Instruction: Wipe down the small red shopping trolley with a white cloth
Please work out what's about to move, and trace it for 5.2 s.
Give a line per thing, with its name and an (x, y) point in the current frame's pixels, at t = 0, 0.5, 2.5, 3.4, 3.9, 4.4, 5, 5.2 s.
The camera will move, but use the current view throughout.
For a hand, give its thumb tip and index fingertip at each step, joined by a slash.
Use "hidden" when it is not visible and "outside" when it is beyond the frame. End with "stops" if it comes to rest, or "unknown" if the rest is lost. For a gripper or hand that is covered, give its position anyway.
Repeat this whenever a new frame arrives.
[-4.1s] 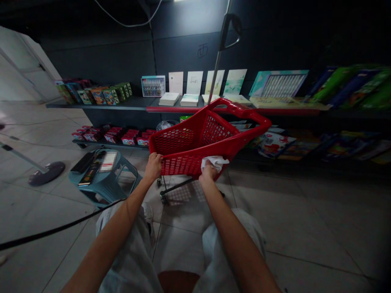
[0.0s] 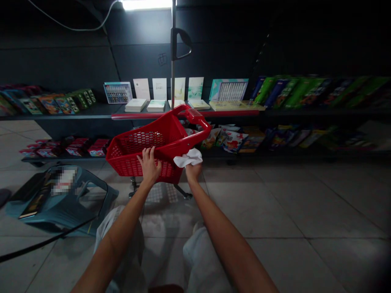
small red shopping trolley: (157, 151) (157, 149) (151, 158) (151, 156) (147, 154) (145, 152) (148, 152) (149, 152)
white cloth: (189, 159) hidden hidden (175, 134) (165, 138) (174, 132) (186, 124) (190, 121)
left hand: (158, 161)/(154, 147) (158, 163)/(154, 148) (141, 170)/(135, 156) (148, 180)/(142, 161) (152, 173)/(142, 158) (145, 169)/(138, 155) (136, 171)/(132, 157) (133, 172)/(128, 156)

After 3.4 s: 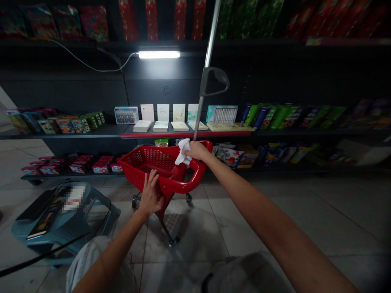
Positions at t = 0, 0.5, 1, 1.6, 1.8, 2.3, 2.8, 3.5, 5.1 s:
small red shopping trolley: (165, 171) (161, 169) (159, 168) (161, 167) (162, 167) (162, 167) (163, 167) (162, 168) (149, 173)
white cloth: (183, 151) (174, 155) (183, 149) (192, 143) (196, 141) (194, 144) (155, 171) (190, 154) (186, 134)
left hand: (162, 193)/(158, 175) (165, 187)/(158, 173) (158, 183)/(154, 170) (150, 185)/(148, 172) (147, 186)/(145, 171) (147, 185)/(143, 170) (148, 185)/(141, 170) (147, 186)/(146, 171) (129, 193)/(106, 179)
right hand: (186, 152)/(189, 148) (178, 159)/(177, 153) unknown

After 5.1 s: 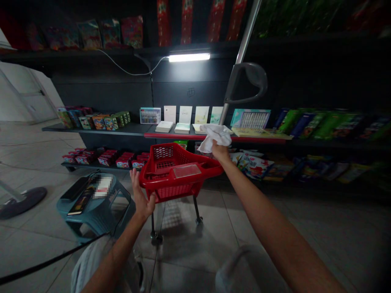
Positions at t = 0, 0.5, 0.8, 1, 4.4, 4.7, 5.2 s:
white cloth: (214, 137) (211, 143) (209, 147) (207, 150) hidden (193, 180) (219, 181)
left hand: (156, 189)/(137, 173) (170, 178)/(170, 166) (154, 173)/(158, 163) (147, 170)/(152, 161) (147, 164)/(147, 169) (142, 163)/(143, 166) (137, 164)/(140, 165)

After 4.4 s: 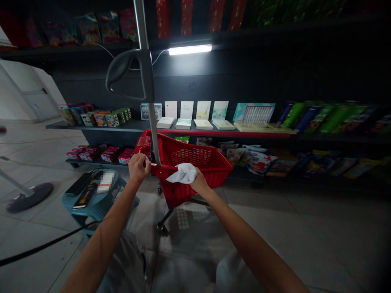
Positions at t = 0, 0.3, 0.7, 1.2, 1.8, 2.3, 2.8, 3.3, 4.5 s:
white cloth: hidden (193, 175) (219, 176) (211, 173) (193, 173) (207, 171) (230, 173) (195, 179) (192, 180)
left hand: (147, 159)/(147, 164) (142, 158)/(143, 161) (137, 159)/(140, 160) (144, 163)/(133, 155) (155, 171)/(148, 165) (158, 175)/(154, 172) (162, 178)/(159, 173) (163, 175)/(160, 170) (166, 178)/(161, 171)

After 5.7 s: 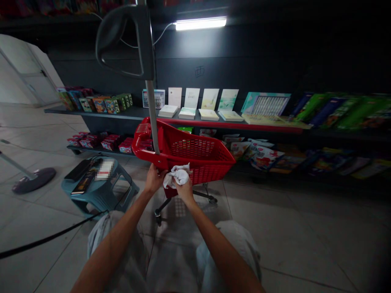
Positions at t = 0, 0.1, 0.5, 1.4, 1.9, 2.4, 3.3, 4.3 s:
white cloth: (177, 176) (180, 175) (206, 167) (196, 164) (193, 163) (196, 163) (216, 162) (220, 163)
left hand: (166, 170)/(161, 163) (166, 170)/(161, 163) (164, 169)/(159, 161) (165, 165)/(167, 156) (166, 145)/(161, 148) (172, 150)/(161, 151) (173, 151)/(159, 150) (177, 151)/(163, 150)
right hand: (174, 178)/(176, 172) (176, 176)/(179, 171) (203, 168)/(205, 164) (199, 165)/(197, 158) (194, 162)/(194, 157) (199, 162)/(198, 159) (218, 165)/(217, 162) (221, 166)/(222, 161)

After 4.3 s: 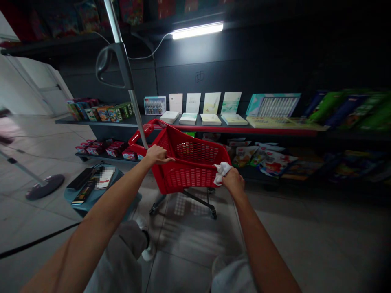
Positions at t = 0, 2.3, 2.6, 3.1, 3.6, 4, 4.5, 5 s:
small red shopping trolley: (185, 160) (197, 159) (198, 159) (195, 160) (198, 159) (196, 158) stops
white cloth: (222, 172) (202, 177) (180, 183) (183, 184) (186, 186) (188, 186) (231, 183) (243, 166)
left hand: (175, 159)/(162, 158) (197, 159)/(184, 157) (198, 159)/(184, 157) (195, 159)/(183, 156) (196, 160)/(183, 158) stops
right hand: (223, 175)/(225, 169) (199, 173)/(203, 173) (179, 182)/(183, 179) unknown

